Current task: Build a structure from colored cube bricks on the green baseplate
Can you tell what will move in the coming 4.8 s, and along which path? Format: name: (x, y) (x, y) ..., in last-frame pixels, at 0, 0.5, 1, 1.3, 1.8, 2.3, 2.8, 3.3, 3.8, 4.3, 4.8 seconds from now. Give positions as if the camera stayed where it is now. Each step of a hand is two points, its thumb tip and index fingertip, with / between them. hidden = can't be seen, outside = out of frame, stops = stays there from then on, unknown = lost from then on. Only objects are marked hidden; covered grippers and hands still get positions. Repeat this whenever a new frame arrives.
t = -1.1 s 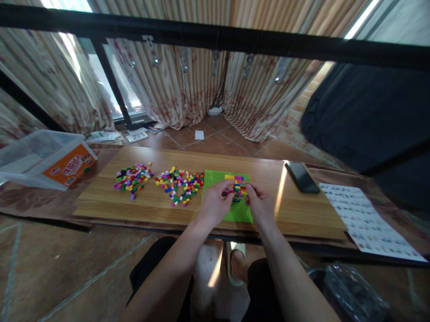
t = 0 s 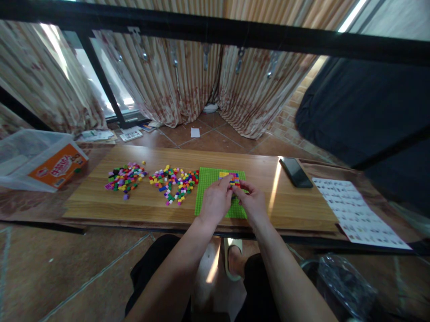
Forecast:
green baseplate with colorful brick structure: (222, 191) (222, 191) (222, 191) (222, 191) (222, 191) (225, 193) (231, 197) (227, 196) (222, 196) stops
left hand: (230, 190)/(233, 176) (227, 190)/(229, 178) (229, 189)/(229, 177) (228, 190)/(229, 178) (214, 186)/(215, 174) (210, 188)/(210, 177) (201, 184)/(200, 176) (199, 186)/(200, 179) (159, 176)/(157, 173) (161, 176)/(160, 173) (166, 175)/(164, 173)
right hand: (233, 185)/(236, 181) (234, 185)/(236, 180) (232, 185)/(235, 180) (232, 185)/(235, 180) (240, 181)/(242, 178) (238, 185)/(242, 177) (248, 187)/(241, 173) (243, 182)/(235, 171) (189, 204)/(183, 203) (179, 205)/(176, 205) (183, 200)/(176, 200)

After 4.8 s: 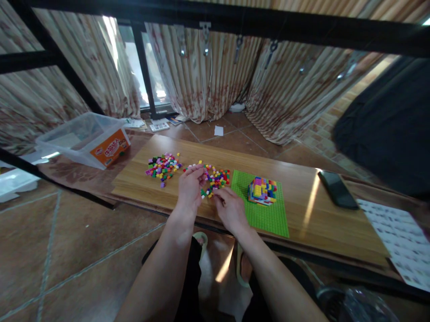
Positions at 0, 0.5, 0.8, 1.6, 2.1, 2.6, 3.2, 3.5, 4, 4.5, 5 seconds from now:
left hand: (207, 169)/(204, 167) (235, 179)/(235, 177) (249, 189)/(253, 184) (252, 192)/(257, 189) (252, 192)/(257, 189) (252, 192)/(257, 190) (252, 192)/(257, 190) (251, 194)/(255, 189) (233, 184)/(237, 182) (219, 187)/(223, 183) (227, 183)/(229, 182)
right hand: (217, 196)/(210, 194) (275, 187)/(273, 187) (268, 188)/(263, 189) (268, 188)/(262, 186) (267, 190)/(265, 185) (267, 186)/(276, 182) (265, 186)/(265, 183) unknown

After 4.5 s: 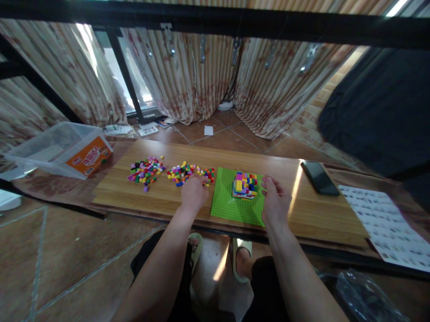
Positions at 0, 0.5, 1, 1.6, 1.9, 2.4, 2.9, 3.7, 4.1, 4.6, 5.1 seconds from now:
left hand: (204, 187)/(208, 182) (210, 182)/(213, 181) (243, 185)/(246, 183) (232, 183)/(233, 177) (235, 185)/(238, 182) (235, 185)/(239, 183) (235, 185)/(240, 184) (227, 183)/(231, 181) (197, 182)/(201, 177) (201, 185)/(204, 183) (240, 182)/(238, 181)
right hand: (268, 177)/(265, 179) (267, 177)/(262, 178) (247, 185)/(244, 181) (252, 183)/(249, 182) (247, 183)/(245, 182) (258, 181)/(259, 177) (248, 180)/(249, 176) (256, 178)/(253, 179) (259, 179)/(257, 181) (259, 178)/(257, 180) (249, 184)/(247, 181)

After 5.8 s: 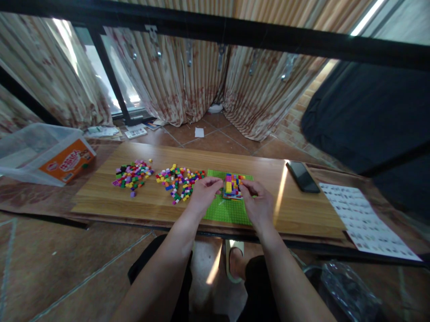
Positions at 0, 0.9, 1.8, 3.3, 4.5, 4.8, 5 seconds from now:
left hand: (224, 182)/(224, 184) (227, 186)/(228, 187) (226, 187)/(229, 188) (190, 184)/(193, 181) (221, 183)/(219, 180) (232, 187)/(232, 183) (235, 188)/(234, 185)
right hand: (242, 186)/(240, 184) (239, 187)/(236, 186) (240, 184)/(249, 177) (249, 180)/(247, 183) (250, 179)/(246, 178) (240, 187)/(235, 181) (235, 190)/(230, 184)

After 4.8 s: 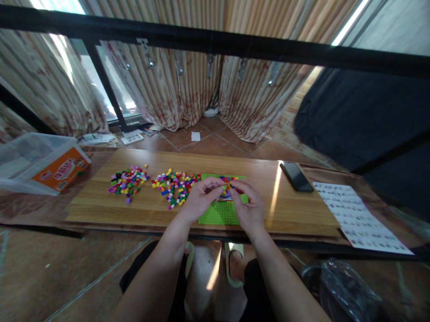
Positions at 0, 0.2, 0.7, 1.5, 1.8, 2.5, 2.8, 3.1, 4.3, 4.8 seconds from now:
right hand: (234, 190)/(228, 184) (229, 193)/(224, 187) (234, 189)/(233, 186) (233, 191)/(231, 189) (237, 191)/(235, 190) (234, 190)/(232, 188) (238, 189)/(236, 188) (237, 188)/(235, 189) (233, 190)/(231, 191) (231, 192)/(229, 193)

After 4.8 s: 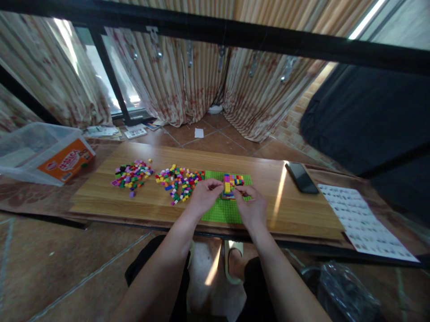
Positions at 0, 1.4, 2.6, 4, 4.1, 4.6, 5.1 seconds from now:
left hand: (224, 187)/(225, 189) (224, 189)/(226, 190) (191, 189)/(192, 187) (222, 186)/(223, 182) (221, 187)/(221, 182) (223, 187)/(227, 186) (223, 187)/(227, 186)

